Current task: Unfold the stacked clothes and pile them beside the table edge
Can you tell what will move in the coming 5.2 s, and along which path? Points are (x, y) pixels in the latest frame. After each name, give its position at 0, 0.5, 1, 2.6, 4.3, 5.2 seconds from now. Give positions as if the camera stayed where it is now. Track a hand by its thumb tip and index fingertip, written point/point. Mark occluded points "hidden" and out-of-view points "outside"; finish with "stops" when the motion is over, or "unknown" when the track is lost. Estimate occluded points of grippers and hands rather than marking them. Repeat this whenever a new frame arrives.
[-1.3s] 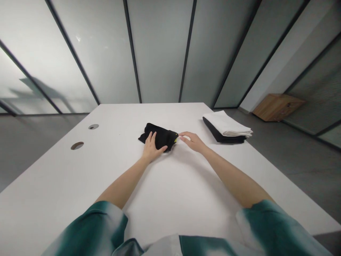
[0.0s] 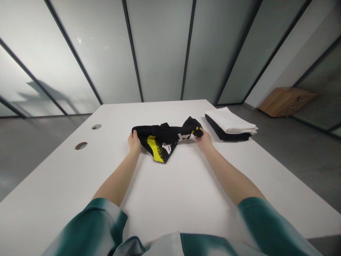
black T-shirt with yellow and white print: (165, 138) (166, 145) (166, 145) (165, 119) (99, 155) (84, 166)
left hand: (135, 131)/(138, 133) (159, 146)/(158, 138) (156, 144)/(152, 144) (143, 101)/(142, 102) (114, 148)/(102, 142) (155, 146)/(153, 138)
right hand: (199, 127)/(197, 130) (178, 145)/(178, 142) (177, 147)/(178, 142) (172, 95)/(173, 100) (189, 141)/(188, 143) (191, 139)/(189, 140)

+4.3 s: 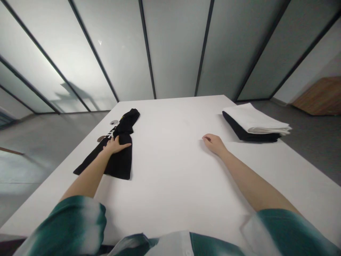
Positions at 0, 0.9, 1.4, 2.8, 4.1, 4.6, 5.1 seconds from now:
black T-shirt with yellow and white print: (116, 148) (104, 156) stops
larger white garment: (256, 119) (256, 119) (256, 119) (175, 132) (179, 132) (180, 135) (173, 141)
left hand: (129, 142)/(118, 136) (167, 143)/(166, 134) (174, 143)/(172, 137) (180, 149)/(175, 137) (174, 137)/(172, 140) (168, 127)/(171, 133) (131, 121)/(132, 119)
right hand: (203, 139)/(201, 141) (205, 137)/(203, 138) (231, 126)/(226, 124) (193, 135)/(195, 129) (191, 138)/(190, 141) (181, 145)/(182, 144) (222, 123)/(218, 121)

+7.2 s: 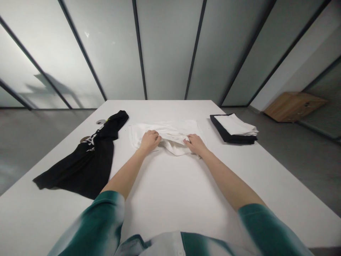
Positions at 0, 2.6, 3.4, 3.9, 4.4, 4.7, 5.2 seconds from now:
larger white garment: (170, 137) (108, 137) (85, 158) stops
smaller white garment: (236, 125) (236, 125) (236, 125) (236, 125) (235, 123) (204, 122) (167, 132)
left hand: (159, 136)/(159, 140) (90, 146)/(87, 146) (120, 131)/(119, 126) (161, 144)/(160, 139) (161, 144)/(160, 139) (162, 144)/(160, 137) (167, 147)/(166, 139)
right hand: (184, 140)/(185, 143) (191, 134)/(191, 136) (191, 136)/(190, 137) (194, 134)/(192, 135) (229, 129)/(230, 128) (203, 129)/(201, 129) (178, 135)/(180, 129)

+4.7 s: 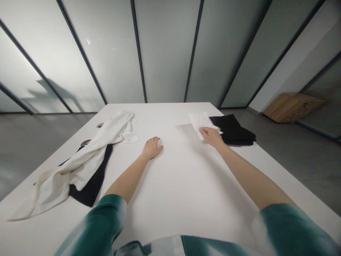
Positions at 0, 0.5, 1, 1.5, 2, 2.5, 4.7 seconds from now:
smaller white garment: (203, 124) (166, 134) (162, 138) (169, 145) (164, 140) (167, 140) (114, 119)
left hand: (162, 146)/(160, 139) (167, 150)/(166, 141) (164, 142)/(163, 141) (162, 139)/(169, 143) (139, 131)/(138, 129) (167, 157)/(166, 145) (108, 101)/(107, 104)
right hand: (202, 130)/(200, 131) (178, 137)/(179, 131) (179, 139)/(178, 142) (171, 146)/(171, 142) (199, 129)/(195, 128) (177, 147)/(178, 143) (193, 136)/(192, 138)

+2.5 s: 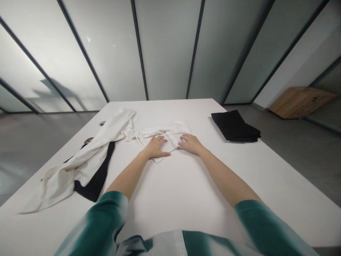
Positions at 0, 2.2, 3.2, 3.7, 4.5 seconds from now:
smaller white garment: (168, 137) (117, 116) (100, 140) stops
black garment with pink print: (235, 126) (235, 126) (234, 123) (176, 119) (171, 137)
left hand: (168, 154)/(167, 142) (109, 98)/(108, 102) (162, 140)/(163, 139) (162, 132)/(160, 127) (144, 128)/(139, 125)
right hand: (179, 144)/(179, 140) (194, 133)/(193, 135) (229, 128)/(228, 125) (196, 117)/(192, 117) (202, 128)/(204, 126)

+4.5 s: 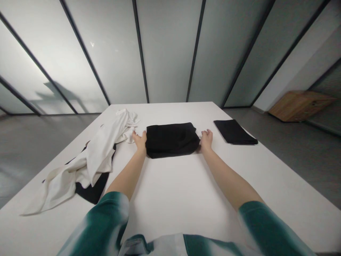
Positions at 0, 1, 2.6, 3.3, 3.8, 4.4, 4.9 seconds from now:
black garment with pink print: (172, 139) (170, 140) (168, 131) (181, 130) (177, 142) (181, 144) (184, 140)
left hand: (145, 130)/(140, 127) (152, 124)/(152, 127) (153, 122)/(157, 121) (138, 110)/(137, 107) (146, 115)/(148, 115) (170, 135)/(163, 124) (150, 135)/(152, 133)
right hand: (202, 131)/(204, 128) (186, 132)/(186, 134) (166, 126)/(166, 111) (214, 101)/(209, 104) (207, 120)/(212, 113) (172, 116)/(173, 121) unknown

